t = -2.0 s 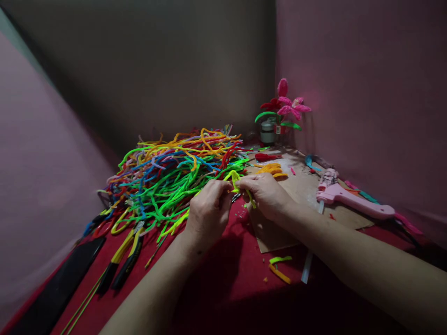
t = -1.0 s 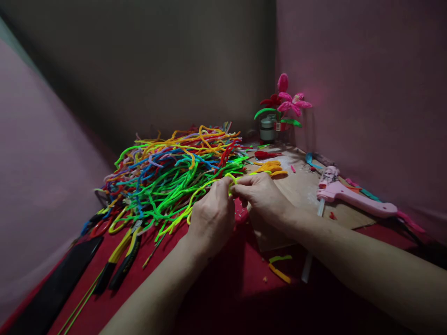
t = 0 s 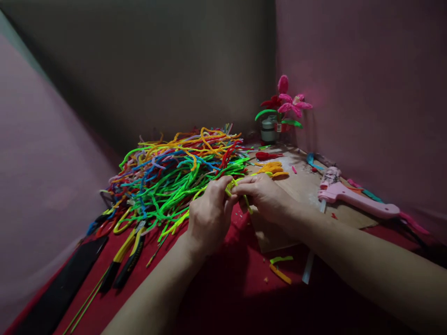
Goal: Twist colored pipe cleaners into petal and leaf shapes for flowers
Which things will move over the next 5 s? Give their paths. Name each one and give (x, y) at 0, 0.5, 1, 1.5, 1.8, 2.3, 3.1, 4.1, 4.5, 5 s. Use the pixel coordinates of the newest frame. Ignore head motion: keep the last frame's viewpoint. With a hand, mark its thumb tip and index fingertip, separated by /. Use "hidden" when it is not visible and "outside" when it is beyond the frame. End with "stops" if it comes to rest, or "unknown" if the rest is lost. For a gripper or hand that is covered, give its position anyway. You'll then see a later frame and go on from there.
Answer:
neon yellow pipe cleaner petal: (231, 188) (232, 177) (236, 178) (235, 177) (237, 177) (237, 183) (234, 178) (226, 175) stops
left hand: (236, 198)/(233, 180) (231, 191)/(223, 171) (236, 198)/(232, 187) (239, 191)/(233, 178) (238, 186)/(237, 187) (238, 187)/(240, 192) (230, 184)/(231, 189) (229, 186)/(226, 188) (229, 189)/(226, 190) (231, 185)/(228, 185)
right hand: (235, 194)/(236, 200) (236, 186)/(235, 185) (238, 183)/(240, 185) (233, 184)/(234, 180) (233, 182)/(239, 186) (236, 174)/(238, 182) (235, 177)/(238, 185) (235, 180)/(232, 180) (235, 188)/(227, 190) (231, 188)/(230, 190)

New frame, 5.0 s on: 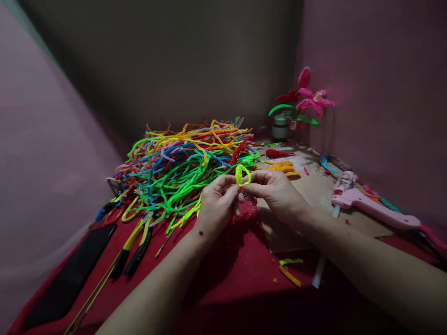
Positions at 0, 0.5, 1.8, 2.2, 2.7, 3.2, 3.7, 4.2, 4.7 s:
neon yellow pipe cleaner petal: (242, 176) (250, 183) (253, 187) (253, 184) (252, 187) (248, 183) (249, 190) (247, 188) (249, 180)
left hand: (245, 185)/(241, 184) (248, 187)/(247, 189) (256, 197)/(249, 205) (257, 195)/(253, 200) (251, 197)/(246, 205) (249, 195)/(245, 203) (248, 199)/(243, 209) (249, 197)/(246, 206) (248, 192)/(245, 191)
right hand: (245, 188)/(244, 189) (250, 173)/(253, 185) (251, 175)/(258, 182) (252, 174)/(260, 180) (252, 179)/(256, 185) (255, 166)/(255, 178) (250, 180)/(254, 185) (245, 185)/(256, 196) (248, 186)/(251, 192)

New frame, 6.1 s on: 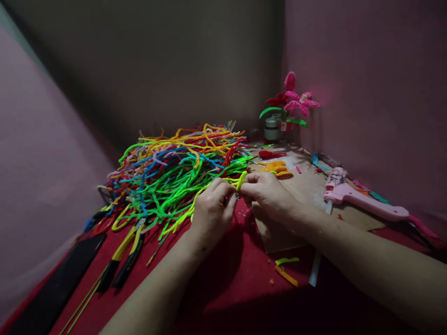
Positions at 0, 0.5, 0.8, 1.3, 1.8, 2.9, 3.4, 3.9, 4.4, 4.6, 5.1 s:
neon yellow pipe cleaner petal: (241, 181) (242, 181) (238, 177) (240, 177) (238, 174) (232, 177) (234, 174) (225, 188) (224, 188) (223, 186) (230, 188)
left hand: (235, 194)/(238, 195) (236, 194)/(239, 196) (233, 191)/(236, 192) (237, 189)/(236, 193) (237, 187)/(237, 188) (227, 188)/(230, 192) (230, 179)/(228, 181) (231, 186)/(231, 183) (238, 190)/(232, 198) (235, 186)/(233, 192) (230, 182)/(227, 186)
right hand: (241, 192)/(243, 195) (242, 190)/(244, 193) (242, 190)/(244, 191) (243, 189)/(243, 191) (241, 185)/(243, 185) (231, 186)/(238, 192) (235, 185)/(241, 191) (232, 200)/(236, 205) (235, 203)/(234, 209) (234, 199)/(236, 205) (233, 196)/(239, 202)

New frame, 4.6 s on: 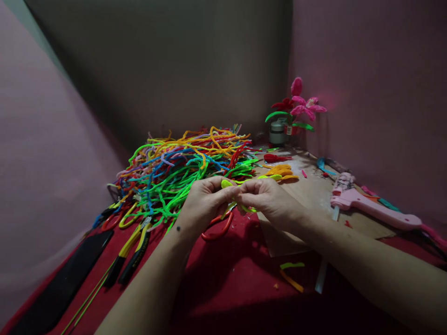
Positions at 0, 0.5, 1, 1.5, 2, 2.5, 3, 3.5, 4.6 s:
neon yellow pipe cleaner petal: (230, 187) (236, 189) (235, 194) (233, 188) (237, 197) (234, 187) (235, 191) (237, 183) (251, 173)
left hand: (241, 187)/(239, 193) (236, 183)/(233, 188) (236, 187)/(235, 186) (241, 189)/(237, 195) (238, 187)/(238, 192) (240, 188)/(234, 196) (241, 192)/(241, 196) (237, 194)/(234, 200) (261, 194)/(255, 206)
right hand: (240, 200)/(242, 207) (239, 198)/(245, 204) (238, 202)/(244, 209) (238, 200)/(245, 208) (240, 204)/(249, 210) (238, 201)/(246, 206) (240, 206)/(244, 207) (235, 190)/(247, 196) (243, 179)/(249, 186)

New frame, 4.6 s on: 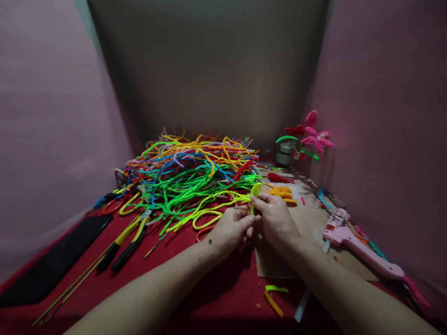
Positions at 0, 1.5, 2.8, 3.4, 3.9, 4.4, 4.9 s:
neon yellow pipe cleaner petal: (255, 193) (253, 193) (239, 205) (242, 204) (246, 200) (248, 200) (253, 193)
left hand: (261, 215)/(254, 224) (236, 198)/(233, 197) (243, 210)/(241, 212) (245, 204)/(245, 205) (243, 201)/(239, 199) (241, 213)/(237, 220) (229, 205)/(227, 211)
right hand: (247, 197)/(251, 204) (248, 198)/(255, 208) (240, 220)/(246, 225) (244, 217)/(251, 224) (245, 209)/(253, 219) (247, 205)/(255, 217) (251, 197)/(259, 209)

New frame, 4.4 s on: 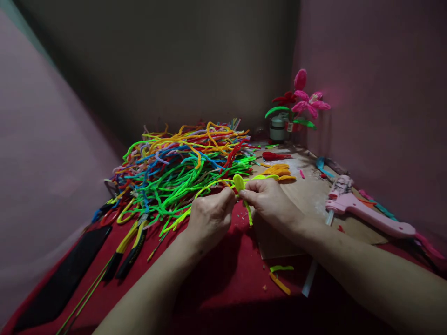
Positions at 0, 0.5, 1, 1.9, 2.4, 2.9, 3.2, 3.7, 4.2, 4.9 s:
neon yellow pipe cleaner petal: (239, 185) (245, 177) (246, 173) (253, 169) (258, 166) (247, 175) (245, 180) (240, 187) (240, 190) (233, 194)
red-handled scissors: (222, 212) (222, 212) (221, 213) (219, 213) (208, 212) (215, 207) (219, 208) (219, 217) (213, 217) hidden
left hand: (234, 200)/(232, 208) (222, 195)/(221, 201) (251, 196)/(247, 200) (214, 213)/(210, 215) (207, 215)/(208, 207) (211, 209)/(224, 192) (215, 213)/(229, 196) (214, 221)/(220, 217) (209, 218)/(214, 219) (235, 205)/(231, 199)
right hand: (239, 191)/(249, 202) (242, 182)/(252, 193) (241, 179)/(241, 182) (248, 176)/(251, 180) (251, 172)/(256, 175) (243, 184)/(247, 184) (239, 191)/(244, 190) (236, 201)/(240, 198) (235, 199)/(239, 199) (230, 205)/(227, 205)

